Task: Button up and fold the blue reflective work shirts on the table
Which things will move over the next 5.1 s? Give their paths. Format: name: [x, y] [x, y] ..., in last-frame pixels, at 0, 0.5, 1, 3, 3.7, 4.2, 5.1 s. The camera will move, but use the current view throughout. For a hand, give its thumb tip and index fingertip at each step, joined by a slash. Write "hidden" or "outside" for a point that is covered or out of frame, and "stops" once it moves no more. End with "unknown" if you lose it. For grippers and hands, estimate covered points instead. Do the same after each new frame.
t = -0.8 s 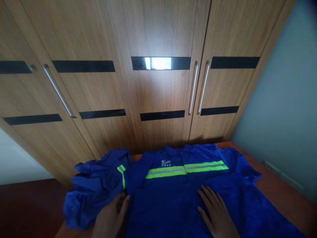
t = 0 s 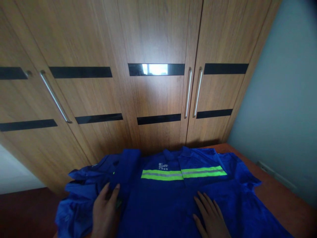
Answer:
blue reflective work shirt with logo: [187, 196] [185, 198] [185, 198] [187, 198] [184, 202] [183, 203] [183, 200]
left hand: [121, 184]/[120, 181] [114, 179]/[116, 179] [125, 176]/[130, 171] [146, 221]/[148, 200] [147, 222]/[148, 201] [147, 222]/[148, 201] [156, 183]/[155, 172]

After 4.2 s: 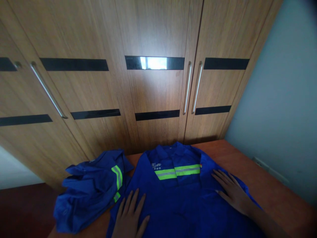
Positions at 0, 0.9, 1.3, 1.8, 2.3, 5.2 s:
blue reflective work shirt with logo: [181, 196] [181, 194] [181, 193] [180, 193] [180, 193] [189, 221]
left hand: [145, 215]/[146, 195] [154, 178]/[154, 168] [155, 182]/[154, 171] stops
right hand: [217, 192]/[212, 176] [202, 168]/[200, 160] [205, 164]/[205, 161] [204, 152]/[204, 152] [205, 180]/[203, 169] [265, 224]/[246, 212]

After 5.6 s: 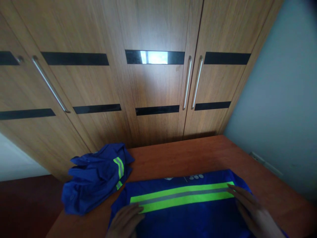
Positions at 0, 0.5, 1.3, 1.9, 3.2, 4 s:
blue reflective work shirt with logo: [186, 207] [185, 196] [182, 195] [184, 199] [187, 200] [188, 192]
left hand: [134, 225]/[146, 215] [180, 220]/[181, 193] [157, 203]/[160, 185] [164, 223]/[168, 204] [193, 206]/[188, 183] [196, 212]/[189, 182]
right hand: [236, 205]/[226, 191] [193, 192]/[189, 175] [203, 193]/[200, 175] [197, 207]/[191, 186] [191, 188]/[185, 175] unknown

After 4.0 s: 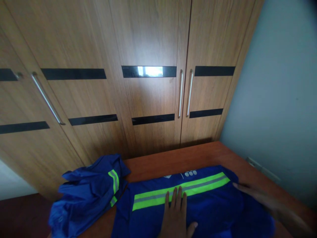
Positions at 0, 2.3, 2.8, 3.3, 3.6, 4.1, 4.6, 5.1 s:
blue reflective work shirt with logo: [187, 205] [162, 214] [168, 212] [168, 212] [161, 214] [159, 217] [157, 217] [159, 214]

